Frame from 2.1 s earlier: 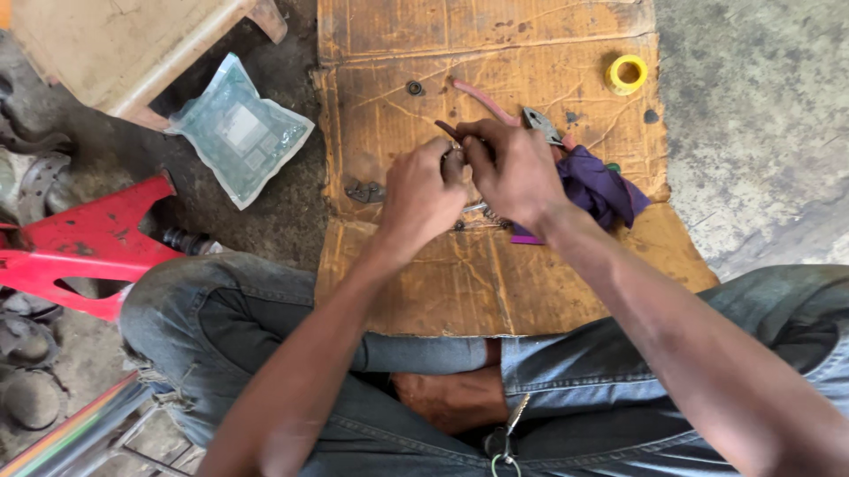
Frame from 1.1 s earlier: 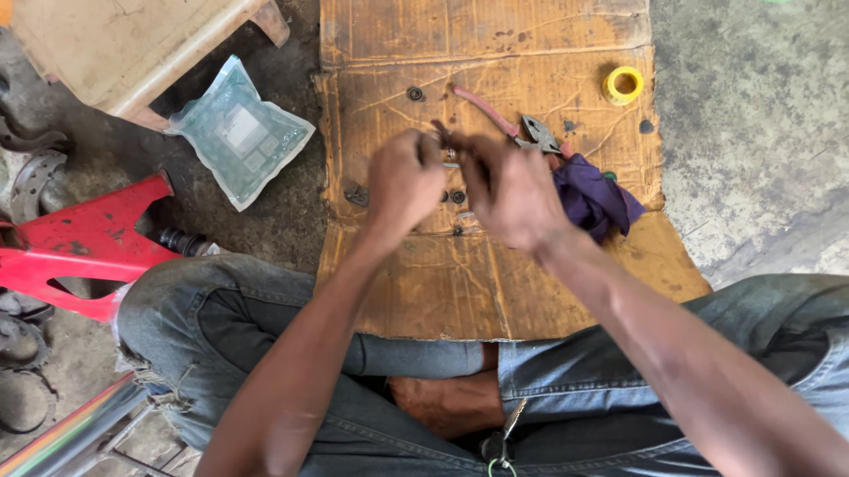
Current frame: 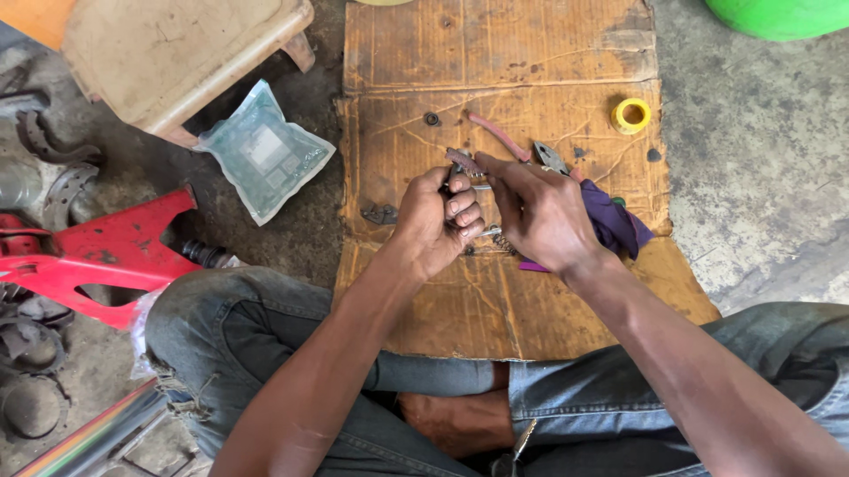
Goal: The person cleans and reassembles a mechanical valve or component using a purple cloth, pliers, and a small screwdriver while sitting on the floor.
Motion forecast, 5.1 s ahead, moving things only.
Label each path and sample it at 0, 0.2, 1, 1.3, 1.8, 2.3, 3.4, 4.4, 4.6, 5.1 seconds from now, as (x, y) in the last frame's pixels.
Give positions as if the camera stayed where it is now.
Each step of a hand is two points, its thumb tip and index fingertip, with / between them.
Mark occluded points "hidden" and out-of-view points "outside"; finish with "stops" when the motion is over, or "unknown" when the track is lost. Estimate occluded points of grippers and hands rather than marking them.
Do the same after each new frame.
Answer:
small silver metal piston: (452, 176) (457, 178) (467, 166) (472, 165) (468, 171) (483, 180) (477, 176) (454, 159) (470, 166) (474, 170)
folded brown sandpaper strip: (463, 160) (456, 154) (502, 130) (490, 143) (483, 172) (474, 162) (474, 158) (489, 165) stops
left hand: (451, 169)/(451, 189) (458, 171)/(457, 189) (458, 159)/(484, 178) (462, 161)/(485, 170) (461, 175)/(477, 190) (486, 197)/(501, 199) (467, 191)/(473, 197) (445, 159)/(468, 179) (460, 166)/(484, 191) (475, 188)/(474, 179)
right hand: (501, 180)/(482, 155) (501, 177)/(477, 151) (529, 139)/(520, 140) (521, 151)/(504, 150) (500, 172)/(482, 184) (502, 172)/(494, 190) (497, 171)/(476, 166) (508, 165)/(491, 155) (505, 160)/(486, 153) (498, 167)/(483, 157)

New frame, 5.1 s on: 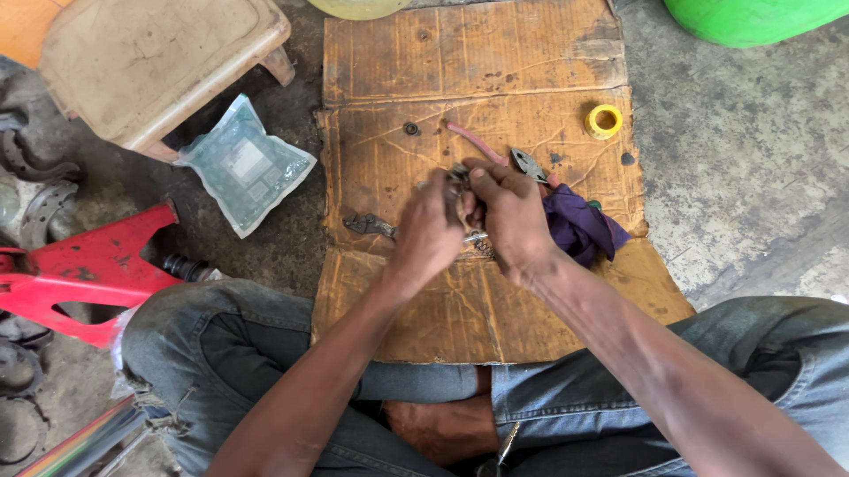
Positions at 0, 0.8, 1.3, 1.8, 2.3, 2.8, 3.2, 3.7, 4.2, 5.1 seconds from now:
small silver metal piston: (455, 179) (455, 176) (453, 170) (454, 184) (463, 194) (462, 202) (464, 194) (474, 199) (457, 188) (450, 195)
folded brown sandpaper strip: (464, 168) (461, 161) (458, 176) (458, 153) (433, 184) (449, 185) (465, 188) (462, 190) (455, 172) (444, 187)
left hand: (456, 197)/(455, 188) (447, 186)/(452, 191) (458, 194)/(449, 187) (445, 178)/(461, 199) (456, 191)/(472, 210) (457, 185)/(475, 201) (461, 187)/(475, 207) (467, 199)/(485, 204) (451, 183)/(476, 197) (462, 191)/(482, 200)
right hand: (477, 175)/(462, 166) (475, 180)/(456, 174) (476, 185)/(455, 179) (486, 164)/(482, 152) (472, 187)/(458, 168) (481, 179)/(461, 175) (494, 176)/(476, 171) (496, 175)/(474, 170) (481, 183)/(458, 159) (473, 188)/(457, 177)

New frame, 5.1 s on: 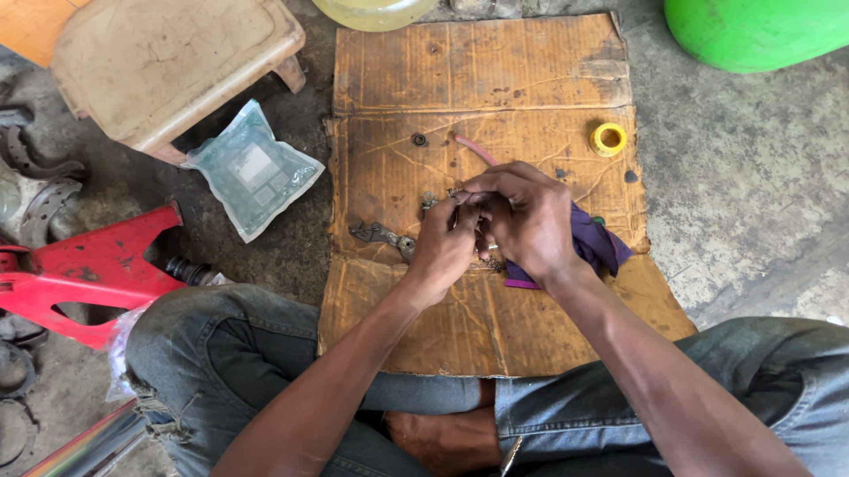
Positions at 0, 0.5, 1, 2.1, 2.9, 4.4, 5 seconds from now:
folded brown sandpaper strip: (460, 195) (479, 190) (489, 192) (483, 197) (478, 195) (470, 200) (495, 188)
right hand: (489, 196)/(474, 185) (518, 186)/(488, 178) (520, 184)/(495, 177) (527, 189)/(498, 183) (520, 186)/(491, 180) (514, 194)/(490, 189) (533, 186)/(502, 181)

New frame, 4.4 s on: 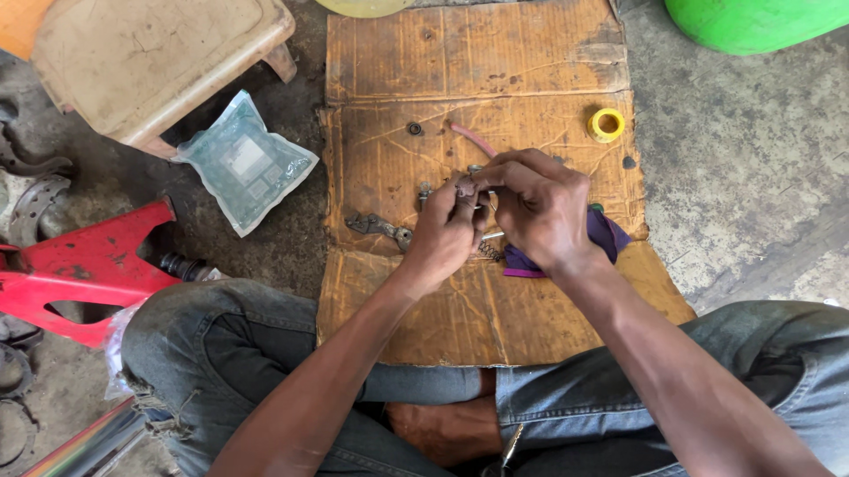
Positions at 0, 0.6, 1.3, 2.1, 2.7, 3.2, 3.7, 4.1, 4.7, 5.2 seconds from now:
small silver metal piston: (474, 186) (475, 188) (480, 199) (478, 183) (483, 200) (481, 191) (482, 184) (483, 192) (491, 181) (488, 197)
folded brown sandpaper strip: (467, 188) (492, 176) (473, 185) (514, 162) (473, 187) (493, 179) (497, 173) (486, 181) (510, 167) (479, 187)
right hand: (512, 182)/(487, 176) (530, 173)/(499, 168) (519, 178)/(488, 177) (542, 161)/(521, 151) (515, 181)/(482, 176) (525, 166)/(498, 163) (526, 162)/(502, 157) (532, 170)/(498, 173) (543, 165)/(516, 158) (535, 176)/(493, 176)

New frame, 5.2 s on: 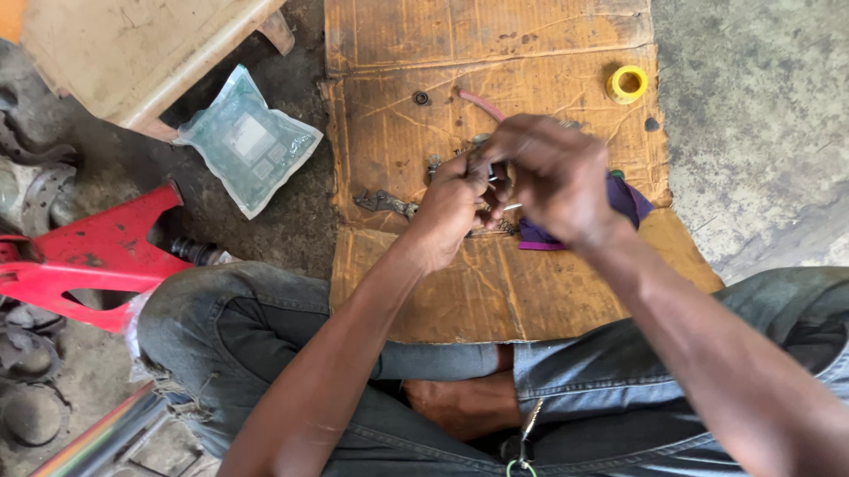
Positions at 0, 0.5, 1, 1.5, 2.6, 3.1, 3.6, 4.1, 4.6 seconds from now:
folded brown sandpaper strip: (479, 162) (476, 171) (474, 173) (481, 154) (460, 173) (466, 173) (517, 128) (472, 167) (485, 158)
right hand: (537, 148)/(493, 150) (521, 162)/(491, 154) (528, 160)/(491, 154) (507, 150)/(488, 132) (512, 170)/(480, 161) (507, 159)/(483, 153) (553, 126)/(528, 121) (505, 156)/(484, 155) (528, 142)/(493, 139)

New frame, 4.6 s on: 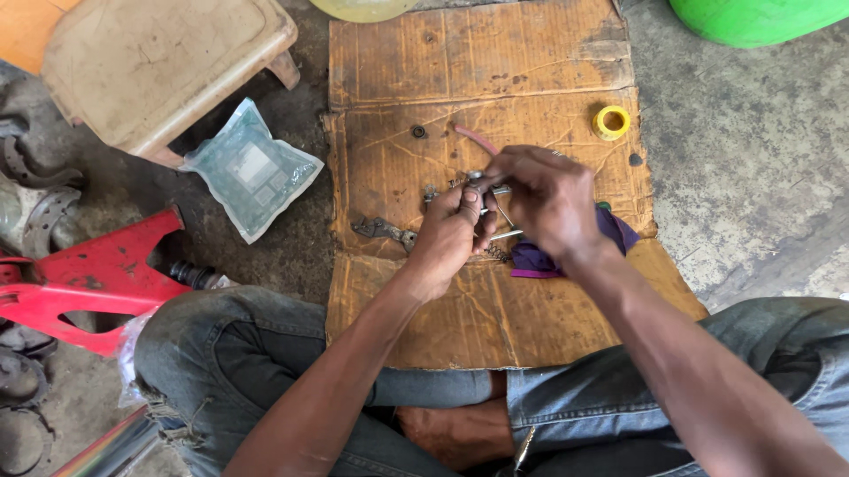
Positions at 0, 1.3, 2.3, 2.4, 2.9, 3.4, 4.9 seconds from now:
small silver metal piston: (478, 191) (479, 189) (471, 204) (473, 192) (468, 175) (481, 183) (454, 169)
folded brown sandpaper strip: (482, 183) (494, 173) (455, 199) (489, 177) (500, 208) hidden hidden
purple cloth: (590, 242) (590, 242) (590, 242) (590, 242) (590, 242) (533, 212) (516, 213)
left hand: (475, 186)/(494, 211) (477, 188)/(502, 201) (476, 202)/(492, 207) (473, 187)/(493, 211) (462, 174)/(494, 190) (472, 189)/(477, 212) (493, 201)/(465, 188)
right hand: (522, 168)/(489, 165) (521, 167)/(497, 158) (500, 194)/(476, 180) (525, 166)/(488, 162) (546, 208)/(547, 194) (529, 173)/(527, 157) (517, 160)/(516, 161)

